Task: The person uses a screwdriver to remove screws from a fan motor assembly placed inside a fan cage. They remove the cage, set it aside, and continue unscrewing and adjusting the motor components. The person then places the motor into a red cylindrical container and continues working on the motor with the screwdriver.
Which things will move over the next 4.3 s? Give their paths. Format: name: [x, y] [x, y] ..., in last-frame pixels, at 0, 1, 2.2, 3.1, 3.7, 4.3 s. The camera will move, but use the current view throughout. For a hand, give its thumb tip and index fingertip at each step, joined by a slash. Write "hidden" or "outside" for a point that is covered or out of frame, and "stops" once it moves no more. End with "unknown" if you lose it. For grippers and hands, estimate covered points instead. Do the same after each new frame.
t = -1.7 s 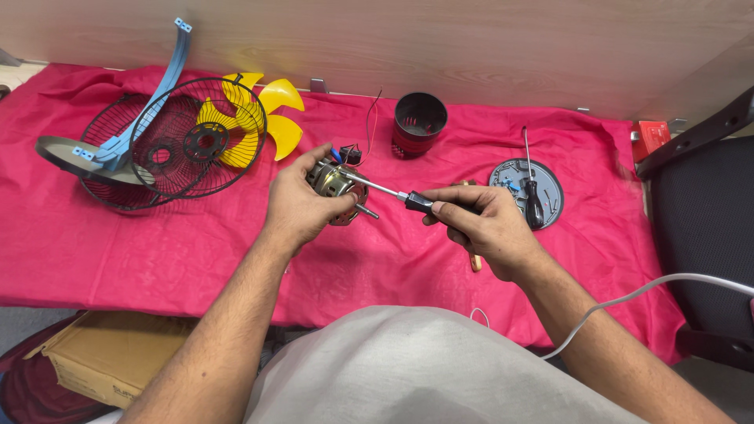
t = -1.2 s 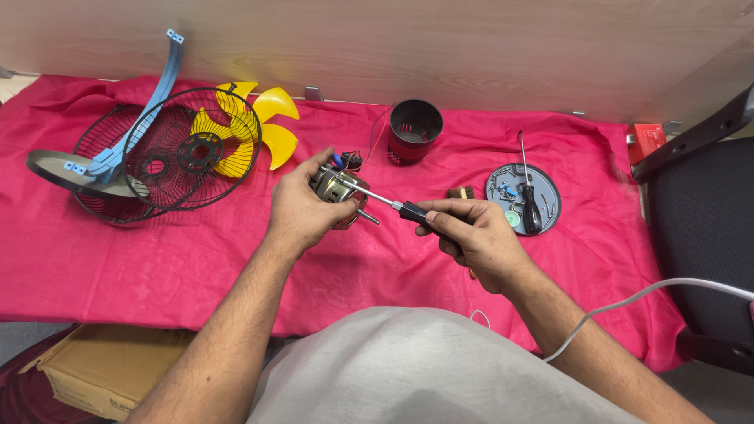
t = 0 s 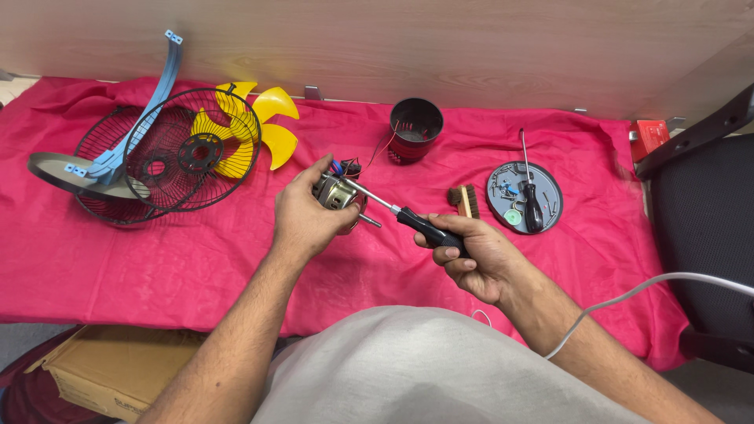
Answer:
metal fan motor with wires: [339, 197] [339, 197] [335, 203] [338, 211] stops
left hand: [355, 207]/[328, 154] [355, 207]/[326, 155] [348, 210]/[323, 163] [350, 215]/[325, 171] [354, 213]/[315, 185] [353, 217]/[322, 193]
right hand: [440, 215]/[426, 222] [430, 221]/[412, 226] [419, 218]/[402, 202] [414, 220]/[408, 208] [415, 224]/[409, 214] [409, 236]/[405, 215]

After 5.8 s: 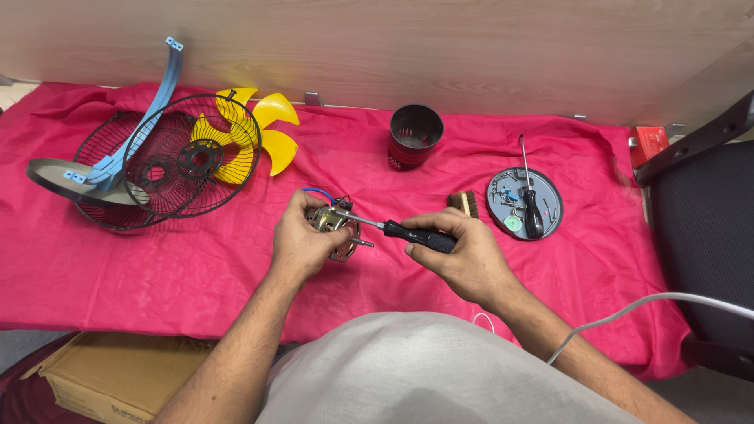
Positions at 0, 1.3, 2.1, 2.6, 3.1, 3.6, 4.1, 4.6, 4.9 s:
right hand: [410, 245]/[405, 227] [419, 223]/[413, 224] [419, 226]/[412, 240] [416, 229]/[415, 251] [421, 226]/[413, 237] [408, 233]/[410, 228] [408, 245]/[409, 225] [409, 238]/[412, 227] [415, 226]/[411, 235]

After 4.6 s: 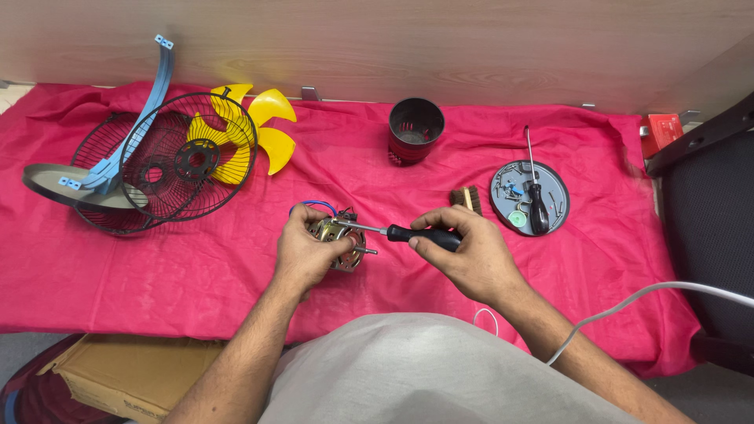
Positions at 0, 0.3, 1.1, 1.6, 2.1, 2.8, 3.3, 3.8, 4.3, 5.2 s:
right hand: [413, 242]/[416, 230] [419, 228]/[415, 238] [408, 247]/[409, 228] [412, 243]/[411, 223] [404, 255]/[406, 231] [420, 230]/[421, 255] [420, 228]/[417, 243] [420, 230]/[415, 243] [411, 239]/[414, 232] [416, 236]/[411, 233]

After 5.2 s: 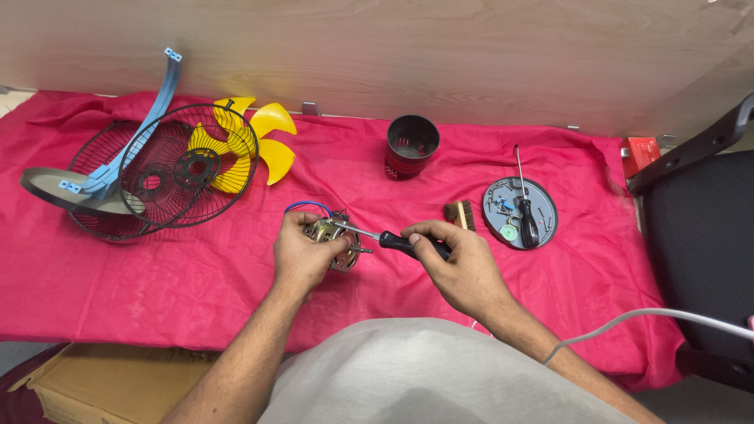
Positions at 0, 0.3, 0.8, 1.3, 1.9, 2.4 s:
right hand: [412, 240]/[406, 236] [394, 251]/[399, 230] [400, 251]/[400, 231] [400, 257]/[399, 226] [401, 256]/[406, 238] [416, 238]/[420, 260]

